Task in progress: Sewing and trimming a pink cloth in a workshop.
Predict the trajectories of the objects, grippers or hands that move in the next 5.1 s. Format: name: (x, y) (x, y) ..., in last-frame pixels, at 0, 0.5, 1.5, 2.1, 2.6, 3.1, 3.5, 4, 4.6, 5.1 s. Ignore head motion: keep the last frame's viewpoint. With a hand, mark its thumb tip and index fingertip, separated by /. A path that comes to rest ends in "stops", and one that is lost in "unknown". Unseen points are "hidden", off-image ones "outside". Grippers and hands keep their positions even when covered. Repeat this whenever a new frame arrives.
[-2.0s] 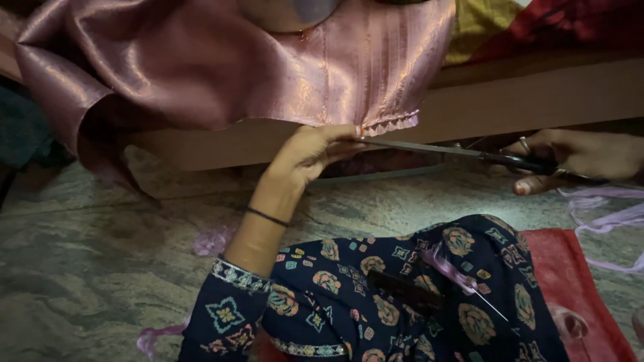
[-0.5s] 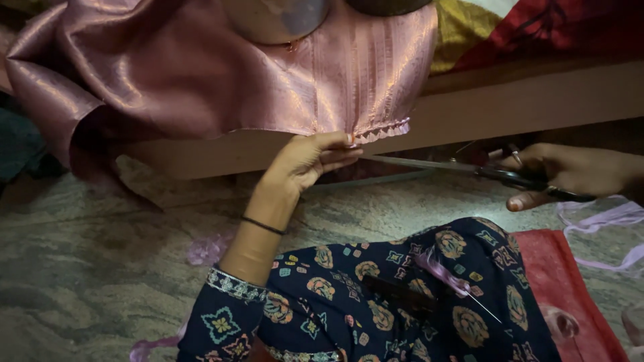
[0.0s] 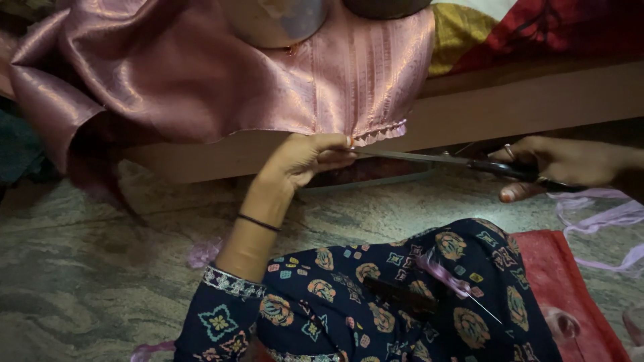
large black-handled scissors: (468, 164) (464, 161) (463, 164) (471, 171) (468, 166) (470, 171) (464, 169) (445, 289) (419, 356) (395, 336)
pink satin cloth: (221, 74) (218, 71) (225, 71) (224, 71) (222, 71) (220, 71) (221, 74) (228, 73) (235, 82) (226, 75)
left hand: (344, 139)/(347, 142) (345, 140)/(348, 142) (347, 142)/(350, 143) (348, 142)/(352, 142) (349, 141)/(355, 142) (344, 139)/(352, 141) (346, 139)/(353, 143) (351, 165)/(353, 157) (350, 154)/(357, 153) (342, 158)/(344, 154)
right hand: (500, 195)/(504, 160) (492, 195)/(491, 165) (492, 199)/(493, 174) (510, 203)/(509, 165) (488, 203)/(488, 187) (498, 210)/(493, 187) (490, 208)/(489, 190) (481, 318)/(478, 302) (456, 359)/(458, 352) (373, 162)/(368, 155)

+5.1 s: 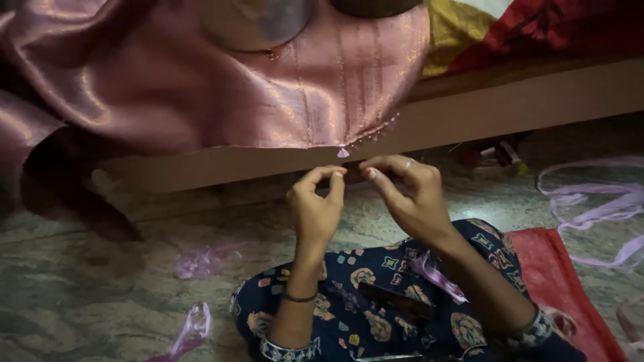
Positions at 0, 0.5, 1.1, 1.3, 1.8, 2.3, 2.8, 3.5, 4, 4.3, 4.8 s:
large black-handled scissors: (397, 358) outside (418, 346) (416, 337) (474, 296) (554, 239) (470, 168) (475, 163) (449, 164) (443, 163) (442, 163)
pink satin cloth: (211, 85) (228, 85) (230, 80) (224, 85) (222, 89) (228, 92) (220, 88) (218, 88) (213, 90) (215, 92) (218, 93)
left hand: (336, 170)/(338, 165) (340, 145)/(351, 133) (366, 116)/(366, 105) (362, 117)/(361, 105) (354, 112)/(358, 103) (356, 121)/(360, 115) (351, 131)/(352, 126) (345, 133)/(351, 135) (338, 131)/(343, 128) (337, 133)/(339, 127) (336, 133)/(338, 126)
right hand: (369, 176)/(363, 168) outside/(493, 360) (494, 360)/(485, 348) (509, 354)/(495, 341) unknown

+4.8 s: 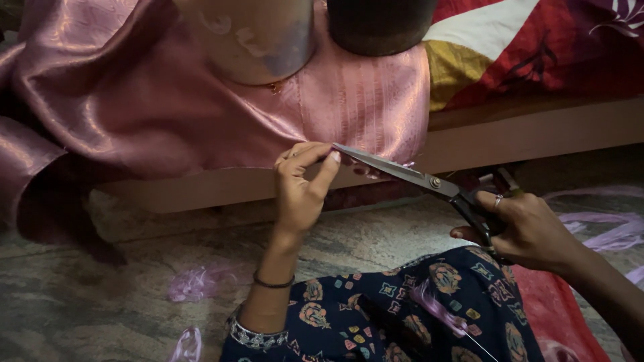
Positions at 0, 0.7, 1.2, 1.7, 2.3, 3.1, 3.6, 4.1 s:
large black-handled scissors: (439, 185) (442, 184) (434, 185) (436, 185) (437, 185) (463, 234) outside outside
pink satin cloth: (221, 113) (218, 108) (218, 107) (221, 106) (224, 106) (217, 100) (230, 119) (221, 105)
left hand: (335, 154)/(337, 147) (335, 153)/(340, 148) (338, 156)/(340, 149) (339, 156)/(338, 149) (340, 158)/(342, 150) (354, 194)/(350, 185) (334, 168)/(337, 168) (332, 163)/(334, 163)
right hand: (452, 239)/(479, 218) (456, 239)/(476, 223) (454, 239)/(474, 225) (455, 235)/(474, 221) (461, 240)/(468, 219) (464, 281)/(478, 273) outside (403, 347)/(398, 330)

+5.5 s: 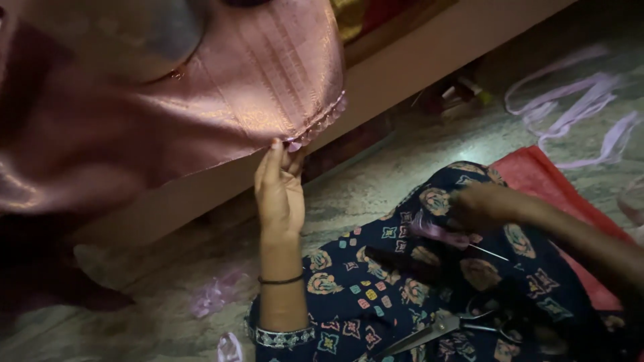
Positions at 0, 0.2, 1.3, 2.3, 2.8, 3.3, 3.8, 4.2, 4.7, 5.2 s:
needle with lilac thread: (450, 238) (445, 237) (276, 169) (245, 186) (231, 186) (228, 190) (221, 186) (210, 186) (195, 194) (186, 206)
pink satin cloth: (161, 113) (157, 113) (137, 119) (145, 125) (144, 128) (145, 131) (146, 126) (137, 128) (130, 133) (131, 134)
left hand: (272, 145)/(282, 141) (279, 144)/(286, 140) (285, 151)/(290, 150) (285, 153)/(294, 160) (281, 154)/(293, 154) (283, 154)/(293, 154) (284, 153)/(293, 156) (285, 150)/(293, 153) (286, 157)/(286, 162) (280, 156)/(283, 155)
right hand: (451, 225)/(461, 222) (478, 248)/(475, 246) (318, 171)/(314, 169) (312, 166)/(309, 166) (310, 166)/(306, 165) (316, 161)/(313, 158) (306, 160)/(298, 158) (308, 158)/(302, 151) (309, 159)/(303, 150) (319, 163)/(316, 160)

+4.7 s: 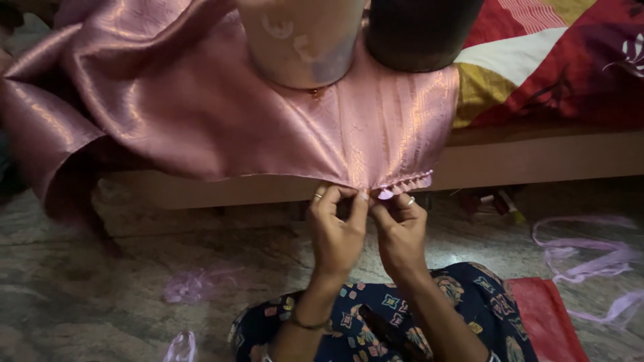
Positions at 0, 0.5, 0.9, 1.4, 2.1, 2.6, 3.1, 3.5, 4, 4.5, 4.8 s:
needle with lilac thread: (370, 204) (367, 210) (371, 212) (374, 213) (363, 211) (366, 200) (380, 203) (378, 197) (377, 190) (363, 216) (365, 214)
left hand: (364, 191)/(359, 195) (358, 188)/(359, 187) (359, 188)/(359, 189) (356, 187)/(360, 192) (354, 182)/(370, 187) (357, 176)/(369, 196) (384, 199)/(377, 183) (371, 178)/(378, 172) (361, 195)/(351, 166) (361, 222)/(353, 217) (357, 189)/(355, 189)
right hand: (372, 200)/(370, 189) (374, 206)/(373, 202) (375, 202)/(374, 198) (372, 201)/(370, 192) (376, 192)/(369, 188) (380, 194)/(370, 194) (401, 193)/(392, 191) (386, 162)/(381, 156) (396, 155)/(395, 148) (366, 204)/(361, 198) (366, 203)/(361, 199)

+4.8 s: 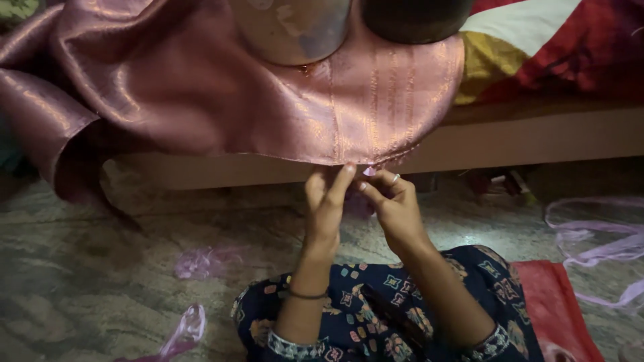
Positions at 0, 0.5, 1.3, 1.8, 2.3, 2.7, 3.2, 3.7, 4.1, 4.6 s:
needle with lilac thread: (359, 196) (360, 202) (359, 201) (360, 197) (365, 202) (356, 188) (360, 186) (360, 169) (362, 166) (367, 173)
left hand: (350, 171)/(348, 171) (351, 170)/(360, 175) (351, 170)/(362, 176) (353, 171)/(363, 178) (356, 169)/(360, 177) (351, 174)/(352, 175) (357, 173)/(362, 158) (358, 165)/(366, 163) (355, 168)/(366, 156) (355, 167)/(366, 165)
right hand: (360, 185)/(356, 181) (363, 188)/(359, 184) (361, 189)/(357, 185) (362, 182)/(356, 176) (364, 185)/(360, 180) (364, 169)/(365, 156) (371, 164)/(370, 159) (367, 150)/(364, 146) (366, 140)/(366, 142) (368, 136)/(368, 138)

